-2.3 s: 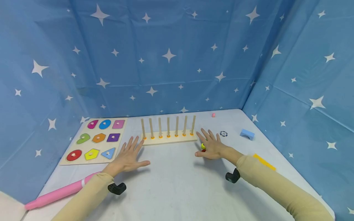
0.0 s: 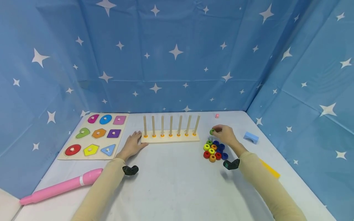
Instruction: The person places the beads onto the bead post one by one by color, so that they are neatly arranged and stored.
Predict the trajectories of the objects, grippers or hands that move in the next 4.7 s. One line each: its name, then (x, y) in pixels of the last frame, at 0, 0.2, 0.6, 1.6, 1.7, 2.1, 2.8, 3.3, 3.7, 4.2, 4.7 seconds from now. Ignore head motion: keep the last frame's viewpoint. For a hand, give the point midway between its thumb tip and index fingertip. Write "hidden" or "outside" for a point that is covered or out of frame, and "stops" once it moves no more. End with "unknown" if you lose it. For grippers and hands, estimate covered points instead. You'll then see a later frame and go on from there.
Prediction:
green wooden bead: (212, 132) (211, 122) (184, 110) (144, 113) (147, 131) stops
green wooden bead: (209, 143) (209, 143) (209, 143) (209, 143) (209, 143) (209, 143) (209, 143) (209, 143) (208, 142) (208, 130) (184, 110)
right hand: (215, 131) (213, 121) (186, 110) (145, 114) (146, 114) (156, 111) (205, 131) (214, 142) (211, 141) (210, 129) (186, 109)

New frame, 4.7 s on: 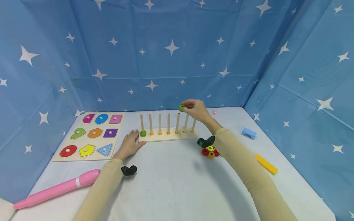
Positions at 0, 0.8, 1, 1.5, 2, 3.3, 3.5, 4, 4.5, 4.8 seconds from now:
green wooden bead: (181, 108) (140, 113) (143, 130) stops
yellow wooden bead: (205, 144) (205, 144) (205, 144) (205, 144) (205, 144) (201, 143) (198, 136) (175, 118) (154, 112) (149, 113)
right hand: (184, 107) (142, 112) (142, 111) (164, 107) (197, 115) (205, 140) (201, 135) (178, 116) (157, 111) (151, 112)

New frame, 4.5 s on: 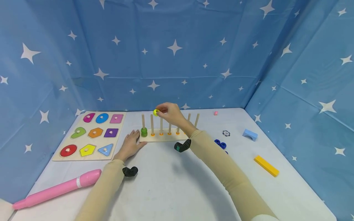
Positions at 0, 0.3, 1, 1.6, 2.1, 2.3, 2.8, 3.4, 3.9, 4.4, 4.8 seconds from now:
yellow wooden bead: (156, 112) (151, 114) (153, 134) stops
yellow wooden bead: (212, 149) (212, 149) (212, 149) (212, 149) (212, 149) (211, 149) (210, 148) (210, 147) (207, 139) (186, 119) (166, 112)
right hand: (159, 111) (153, 112) (162, 112) (196, 128) (212, 144) (213, 147) (213, 148) (212, 147) (209, 138) (187, 119) (166, 111)

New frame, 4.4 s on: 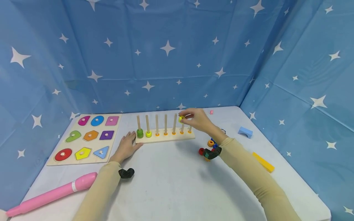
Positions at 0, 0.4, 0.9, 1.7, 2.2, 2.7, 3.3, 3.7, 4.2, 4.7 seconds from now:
yellow wooden bead: (181, 118) (161, 112) (148, 113) (148, 131) stops
red wooden bead: (201, 151) (201, 151) (201, 151) (201, 151) (201, 151) (201, 151) (201, 151) (195, 142) (173, 121) (160, 112)
right hand: (182, 118) (161, 112) (147, 113) (149, 111) (183, 123) (201, 147) (203, 151) (197, 141) (176, 120) (163, 111)

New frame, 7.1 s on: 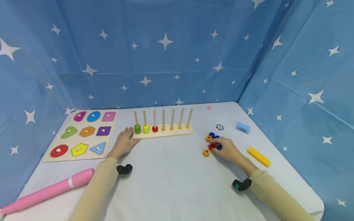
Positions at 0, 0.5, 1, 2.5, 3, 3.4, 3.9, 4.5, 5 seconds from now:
red wooden bead: (211, 147) (206, 140) (183, 122) (155, 126) stops
orange wooden bead: (206, 152) (206, 152) (206, 152) (206, 152) (206, 152) (206, 152) (206, 153) (196, 141) (174, 116)
right hand: (213, 147) (207, 140) (184, 122) (161, 107) (189, 121) (203, 142) (208, 152) (198, 140) (176, 115)

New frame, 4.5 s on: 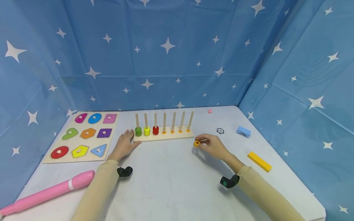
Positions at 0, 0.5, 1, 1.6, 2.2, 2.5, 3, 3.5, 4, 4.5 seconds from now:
orange wooden bead: (197, 144) (176, 118) (167, 111) (164, 131) stops
orange wooden bead: (209, 143) (209, 143) (209, 143) (209, 143) (209, 143) (209, 143) (210, 142) (209, 142) (198, 126) (172, 111)
right hand: (199, 143) (178, 118) (168, 110) (168, 110) (194, 120) (206, 132) (213, 140) (211, 140) (202, 125) (174, 110)

